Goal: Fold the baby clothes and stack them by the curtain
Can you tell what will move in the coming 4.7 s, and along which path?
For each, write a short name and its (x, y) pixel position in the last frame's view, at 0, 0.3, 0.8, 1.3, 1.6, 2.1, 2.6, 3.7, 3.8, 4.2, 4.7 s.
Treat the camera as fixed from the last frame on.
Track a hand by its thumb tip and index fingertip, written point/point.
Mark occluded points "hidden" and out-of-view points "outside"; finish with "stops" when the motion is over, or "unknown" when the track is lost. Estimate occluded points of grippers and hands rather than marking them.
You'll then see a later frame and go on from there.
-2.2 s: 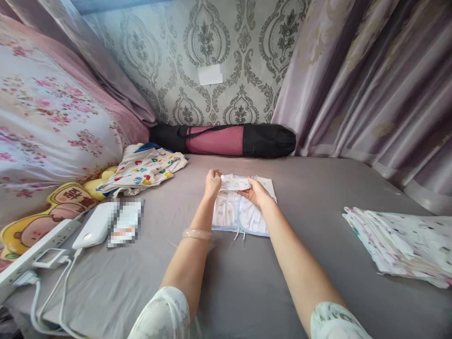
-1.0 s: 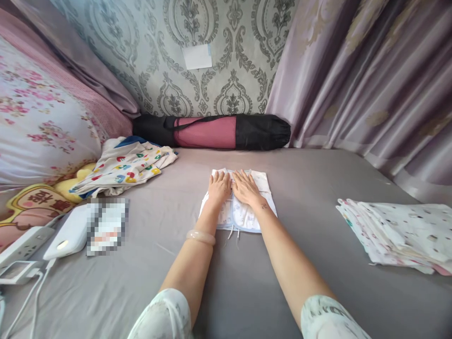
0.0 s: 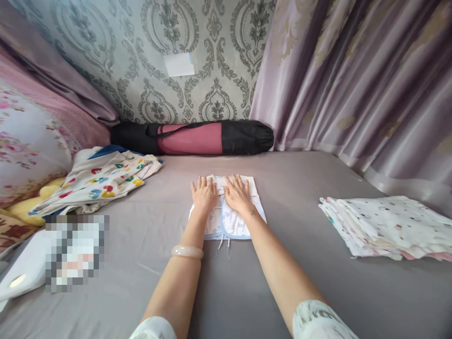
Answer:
left hand: (215, 185)/(211, 178) (214, 188)/(208, 182) (210, 187)/(205, 181) (222, 189)/(219, 181) (220, 188)/(217, 181) (219, 189)/(217, 183) (221, 184)/(216, 176) (223, 210)/(223, 194) (223, 219)/(223, 202) (223, 222)/(224, 205) (215, 242)/(215, 219)
right hand: (225, 187)/(226, 178) (225, 189)/(227, 181) (242, 183)/(250, 178) (226, 189)/(224, 181) (224, 189)/(222, 181) (222, 189)/(222, 182) (230, 181)/(238, 174) (234, 208)/(227, 195) (236, 217)/(229, 204) (233, 226)/(227, 210) (246, 244)/(238, 227)

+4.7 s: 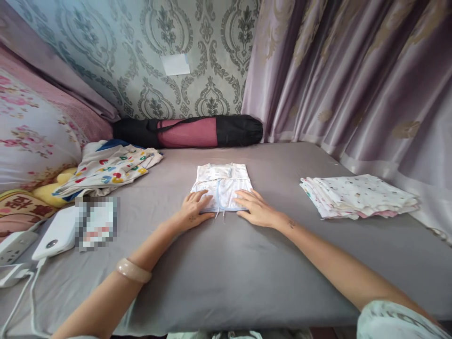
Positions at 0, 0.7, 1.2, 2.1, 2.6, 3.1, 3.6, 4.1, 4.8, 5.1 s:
white baby shirt with blue trim: (222, 188) (221, 189) (221, 185) (222, 174) stops
left hand: (213, 214)/(213, 198) (189, 213)/(200, 211) (194, 199)/(198, 196) (198, 169)/(202, 165) (197, 169)/(197, 164) (197, 168)/(199, 161) (196, 168)/(198, 166) (218, 171)/(219, 168) (212, 178)/(212, 170) (212, 178)/(208, 168)
right hand: (238, 213)/(232, 202) (261, 211)/(251, 214) (255, 198)/(247, 196) (245, 170)/(241, 170) (245, 168)/(246, 164) (245, 164)/(246, 166) (245, 165)/(247, 167) (220, 172)/(217, 167) (226, 175)/(225, 168) (230, 175)/(229, 167)

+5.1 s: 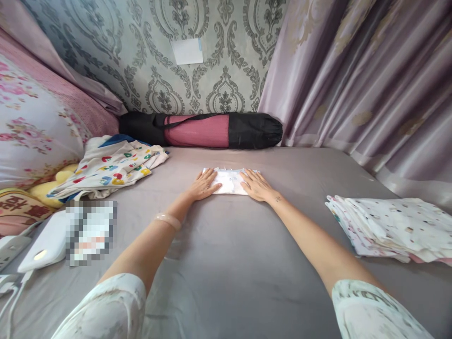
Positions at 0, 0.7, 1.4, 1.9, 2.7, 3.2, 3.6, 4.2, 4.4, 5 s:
left hand: (220, 185)/(217, 173) (217, 181)/(211, 171) (225, 182)/(221, 173) (229, 183)/(229, 175) (208, 180)/(209, 173) (197, 179)/(200, 171) (196, 178)/(199, 171) (197, 173)/(201, 169) (205, 176)/(206, 169) (218, 185)/(216, 176)
right hand: (242, 183)/(241, 173) (245, 181)/(249, 171) (237, 181)/(238, 173) (232, 181)/(231, 173) (216, 178)/(219, 169) (209, 175)/(213, 167) (207, 177)/(212, 170) (199, 178)/(201, 169) (214, 170)/(216, 162) (224, 181)/(221, 174)

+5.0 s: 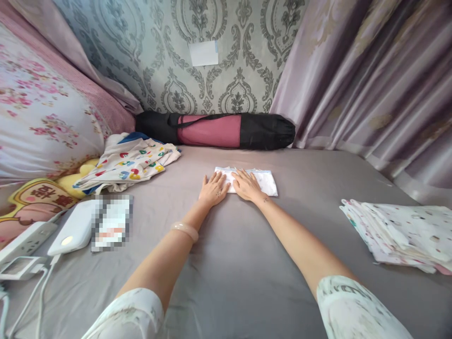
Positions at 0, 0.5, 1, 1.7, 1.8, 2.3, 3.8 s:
right hand: (235, 181)/(232, 174) (243, 180)/(242, 172) (256, 180)/(258, 171) (242, 176)/(243, 169) (232, 179)/(233, 171) (221, 177)/(225, 169) (233, 180)/(230, 173)

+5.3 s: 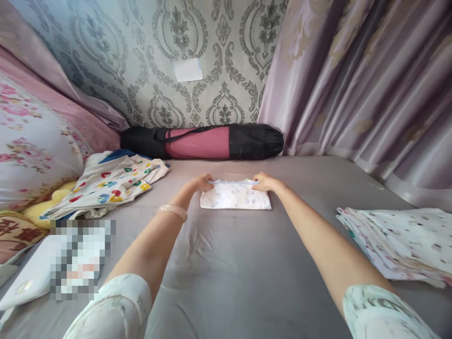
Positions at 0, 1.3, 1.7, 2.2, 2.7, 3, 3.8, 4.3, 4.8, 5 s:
white baby shirt with blue trim: (235, 195) (235, 221) (236, 224) (234, 218) stops
left hand: (212, 186)/(213, 184) (197, 233)/(211, 231) (211, 221)/(220, 207) (232, 215)/(232, 203) (229, 213)/(226, 202) (228, 215)/(225, 204) (222, 215)/(217, 203) unknown
right hand: (253, 188)/(253, 183) (278, 235)/(262, 233) (259, 224)/(249, 208) (236, 217)/(233, 201) (238, 214)/(238, 199) (238, 215)/(239, 202) (245, 214)/(248, 201) unknown

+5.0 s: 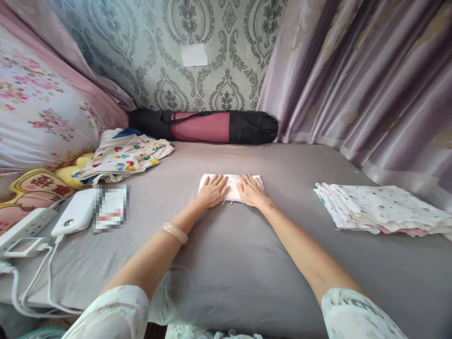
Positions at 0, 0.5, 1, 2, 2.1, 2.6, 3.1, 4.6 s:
left hand: (228, 187)/(227, 177) (231, 186)/(231, 177) (201, 177)/(202, 172) (197, 177)/(200, 170) (197, 176)/(200, 170) (205, 180)/(207, 172) (212, 188)/(214, 179) (227, 194)/(227, 177)

